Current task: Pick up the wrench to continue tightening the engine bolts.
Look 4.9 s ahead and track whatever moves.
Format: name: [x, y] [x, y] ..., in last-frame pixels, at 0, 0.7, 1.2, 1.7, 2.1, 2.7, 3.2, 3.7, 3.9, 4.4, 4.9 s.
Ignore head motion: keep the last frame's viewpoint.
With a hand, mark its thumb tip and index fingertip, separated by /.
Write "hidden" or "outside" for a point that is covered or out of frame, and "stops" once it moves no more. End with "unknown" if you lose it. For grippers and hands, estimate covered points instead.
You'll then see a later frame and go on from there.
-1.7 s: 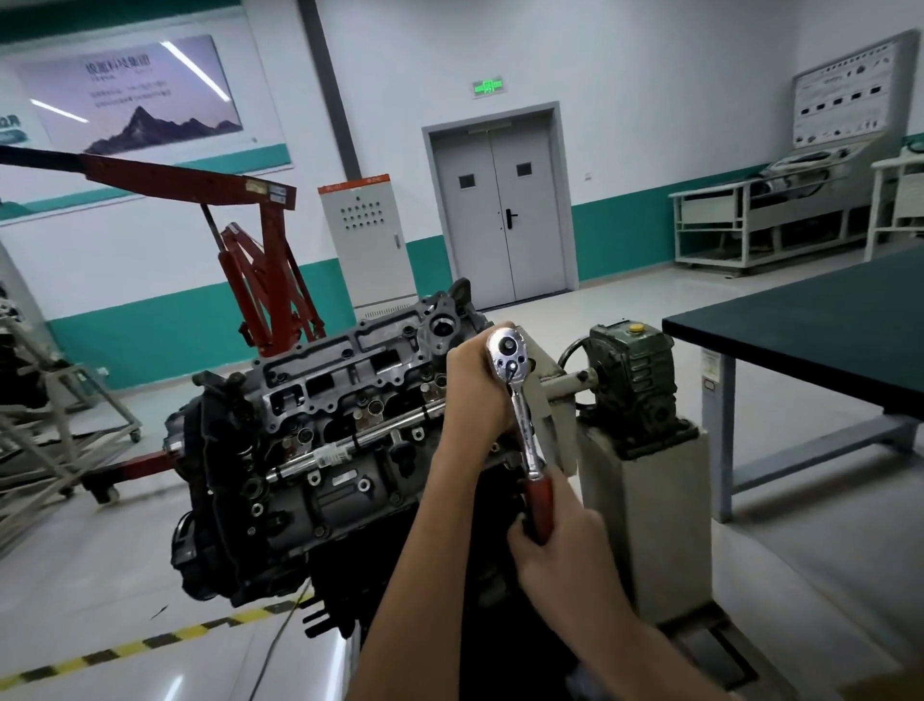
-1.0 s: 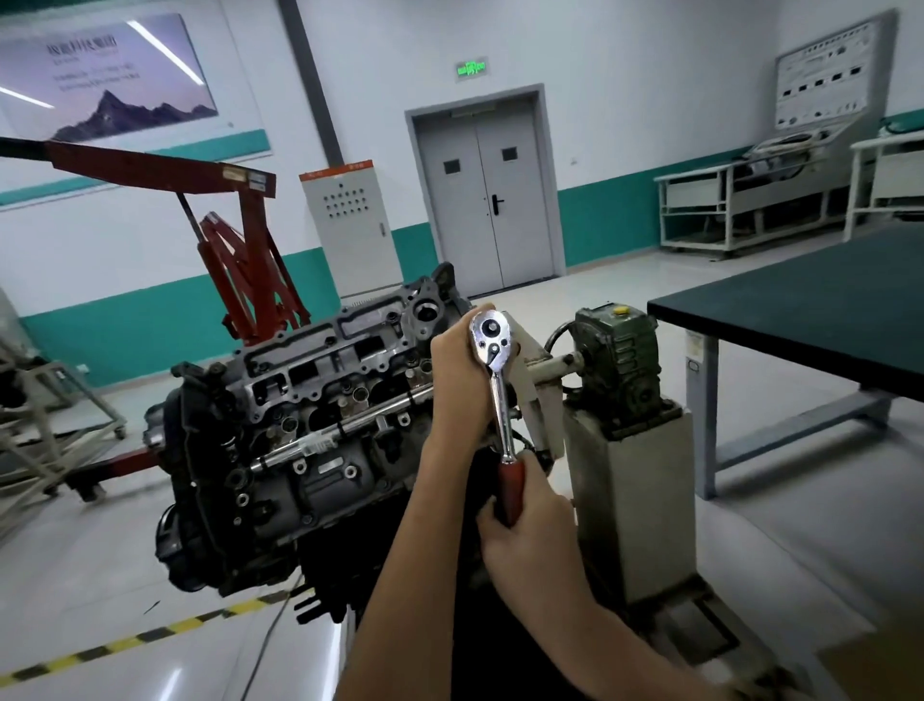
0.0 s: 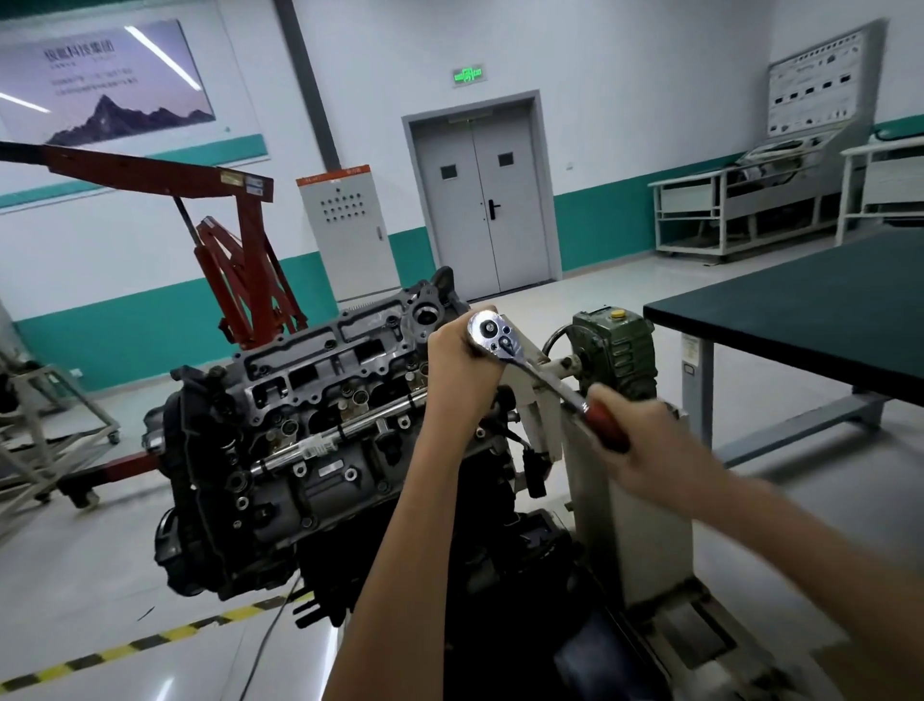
ratchet wrench with red handle: [550, 382] [531, 408] [539, 399] [570, 369] [520, 412] [557, 375] [550, 394] [516, 417] [533, 408] [530, 404] [559, 356]
left hand: [496, 352]/[504, 356] [500, 347]/[501, 356] [503, 342]/[507, 347] [509, 349]/[508, 359] [508, 341]/[503, 348] [500, 344]/[500, 353] [499, 354]/[494, 364] [518, 338]/[506, 354] [500, 351]/[496, 359] [510, 343]/[507, 345] [507, 345]/[509, 349]
right hand: [586, 447]/[574, 419] [541, 488]/[535, 461] [550, 474]/[551, 450] [611, 434]/[598, 403] [513, 489]/[518, 480] [591, 434]/[578, 403] [573, 462]/[567, 440] [499, 499]/[500, 477] [538, 485]/[533, 460] [537, 481]/[537, 454] [615, 402]/[598, 374]

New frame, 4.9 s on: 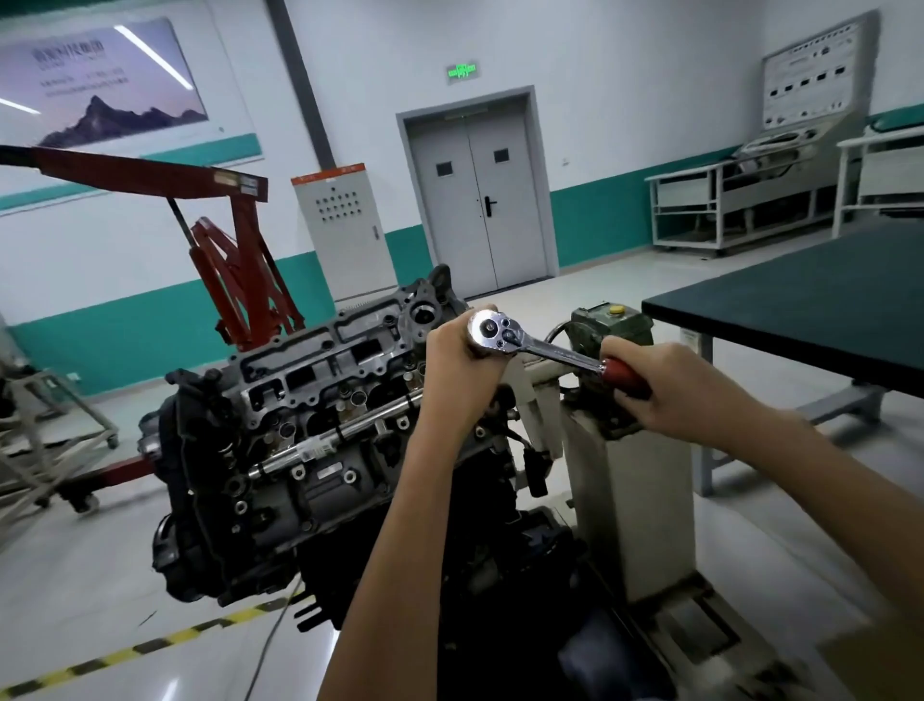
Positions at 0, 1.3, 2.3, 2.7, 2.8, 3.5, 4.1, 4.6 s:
ratchet wrench with red handle: [559, 354] [564, 419] [574, 393] [542, 388] [525, 403] [539, 375] [558, 342] [513, 403]
left hand: [506, 344]/[508, 348] [540, 349]/[532, 362] [527, 339]/[526, 355] [497, 333]/[502, 341] [496, 341]/[497, 346] [500, 338]/[505, 339] [518, 337]/[505, 355] [502, 342]/[493, 350]
right hand: [615, 400]/[598, 371] [559, 490]/[563, 478] [584, 452]/[582, 434] [538, 448]/[569, 452] [509, 471]/[536, 482] [557, 432]/[565, 432] [603, 372]/[597, 355] [506, 477]/[513, 482]

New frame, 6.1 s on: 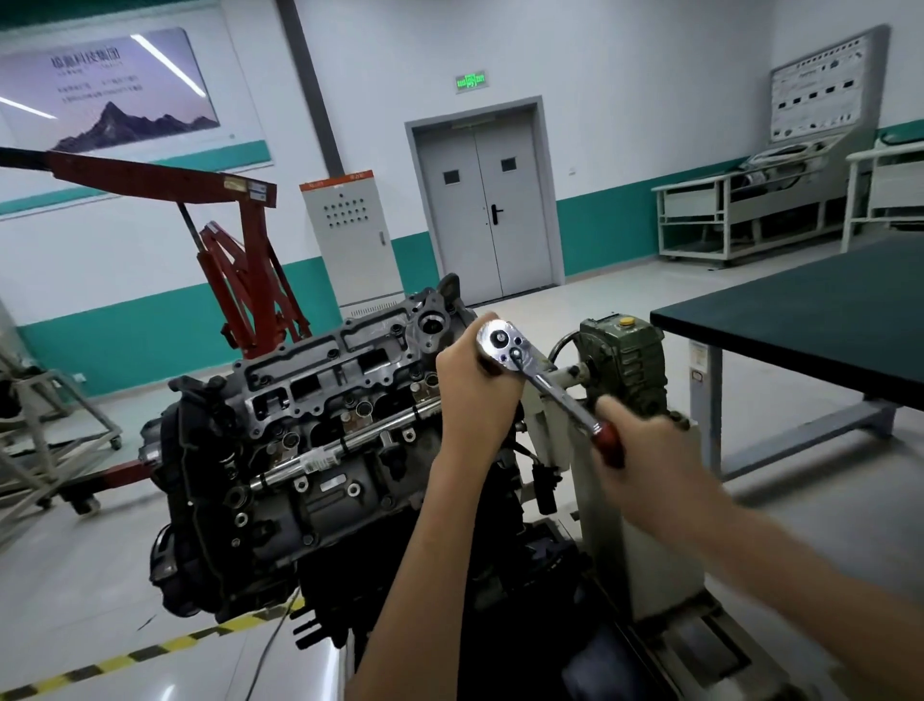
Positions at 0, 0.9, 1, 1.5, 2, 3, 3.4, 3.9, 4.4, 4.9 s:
ratchet wrench with red handle: [553, 392] [523, 424] [511, 428] [563, 356] [551, 412] [570, 355] [508, 428] [559, 374] [550, 415] [536, 419]
left hand: [514, 356]/[517, 356] [519, 350]/[510, 363] [517, 350]/[507, 365] [520, 353]/[509, 367] [509, 366]/[510, 373] [532, 362]/[517, 375] [507, 355]/[503, 359] [515, 363]/[519, 362] [506, 368]/[509, 371] [520, 368]/[514, 361]
right hand: [584, 450]/[584, 437] [509, 502]/[511, 489] [483, 508]/[483, 503] [622, 386]/[618, 358] [574, 484]/[563, 468] [638, 386]/[630, 354] [492, 509]/[496, 507] [607, 410]/[604, 389] [565, 484]/[557, 464] [540, 489]/[546, 475]

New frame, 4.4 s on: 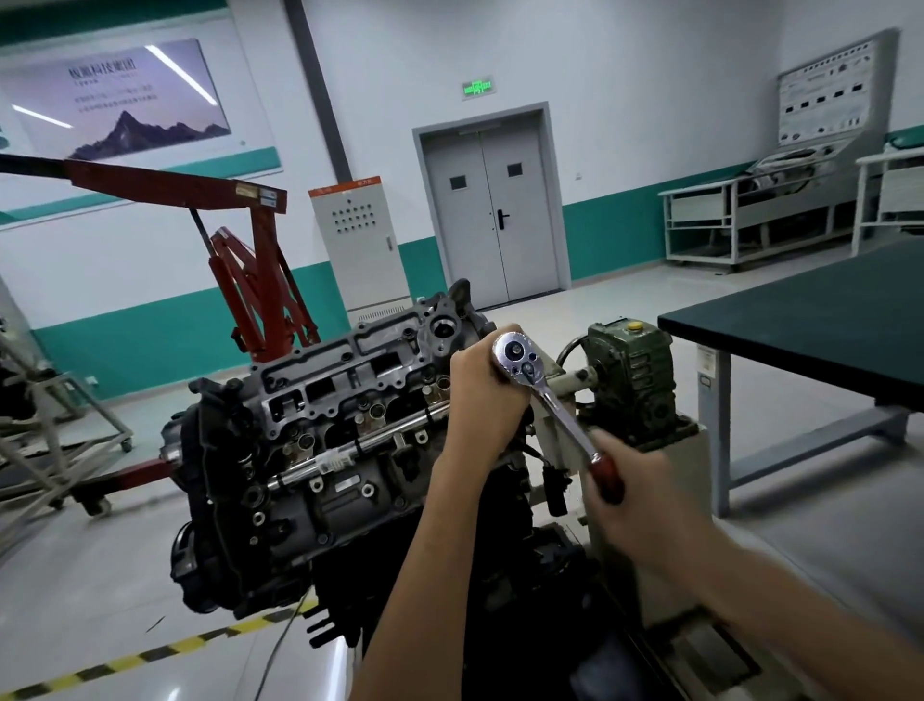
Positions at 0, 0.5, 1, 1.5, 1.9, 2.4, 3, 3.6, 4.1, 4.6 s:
ratchet wrench with red handle: [563, 416] [549, 420] [579, 376] [539, 433] [586, 375] [525, 426] [584, 383] [582, 375] [527, 435] [579, 354]
left hand: [519, 370]/[524, 372] [533, 371]/[529, 363] [525, 366]/[517, 377] [539, 358]/[523, 370] [534, 360]/[521, 377] [536, 350]/[521, 364] [551, 367]/[542, 368] [529, 363]/[525, 373] [536, 358]/[522, 369] [536, 358]/[544, 363]
right hand: [578, 485]/[570, 464] [554, 489]/[560, 474] [631, 427]/[621, 403] [523, 509]/[528, 508] [636, 422]/[624, 396] [500, 505]/[501, 490] [622, 427]/[614, 399] [634, 421]/[625, 394] [509, 513]/[512, 491] [639, 369]/[634, 342]

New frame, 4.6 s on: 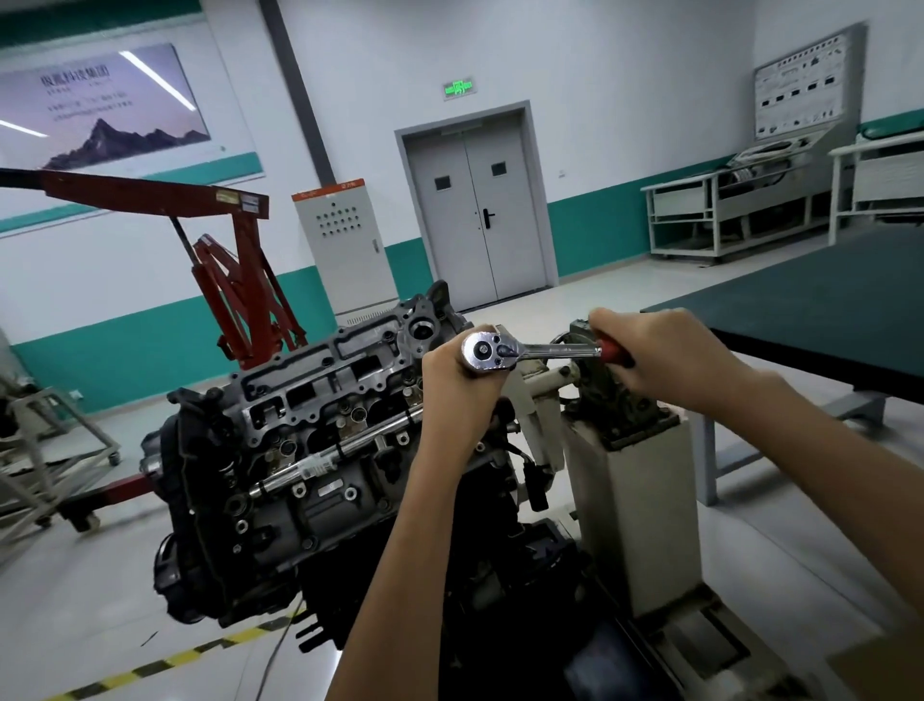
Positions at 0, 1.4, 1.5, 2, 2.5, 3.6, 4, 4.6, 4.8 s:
ratchet wrench with red handle: [549, 351] [507, 426] [531, 414] [556, 370] [546, 395] [558, 347] [501, 429] [557, 349] [538, 412]
left hand: [507, 357]/[513, 362] [496, 360]/[491, 367] [493, 367]/[489, 375] [501, 361]/[495, 369] [492, 368]/[491, 378] [515, 358]/[505, 372] [504, 356]/[496, 364] [519, 358]/[502, 374] [504, 362]/[502, 361]
right hand: [608, 364]/[602, 338] [497, 503]/[502, 484] [545, 485]/[539, 460] [605, 421]/[595, 395] [585, 462]/[574, 433] [619, 361]/[608, 337] [484, 513]/[487, 500] [619, 368]/[607, 342] [557, 479]/[548, 450]

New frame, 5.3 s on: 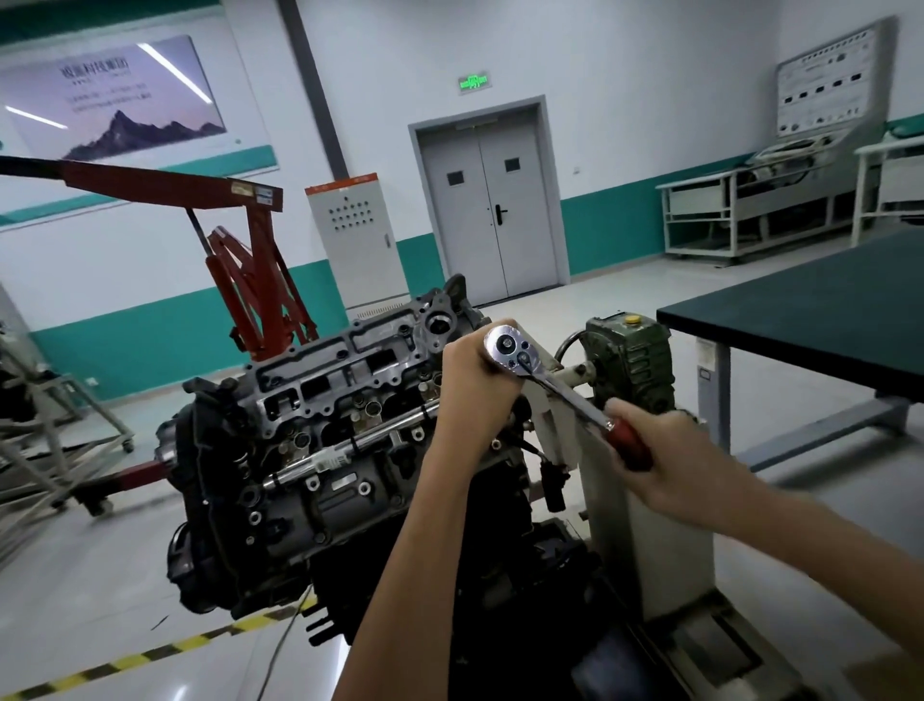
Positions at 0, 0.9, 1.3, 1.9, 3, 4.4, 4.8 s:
ratchet wrench with red handle: [569, 395] [563, 411] [570, 399] [581, 378] [579, 355] [547, 434] [586, 389]
left hand: [513, 366]/[523, 370] [512, 368]/[518, 372] [523, 366]/[529, 362] [525, 364]/[520, 373] [530, 357]/[533, 362] [521, 361]/[514, 371] [532, 366]/[518, 378]
right hand: [606, 466]/[597, 443] [584, 492]/[579, 474] [599, 466]/[595, 437] [635, 439]/[620, 404] [642, 388]/[628, 359] [538, 528]/[538, 512] [614, 457]/[629, 440]

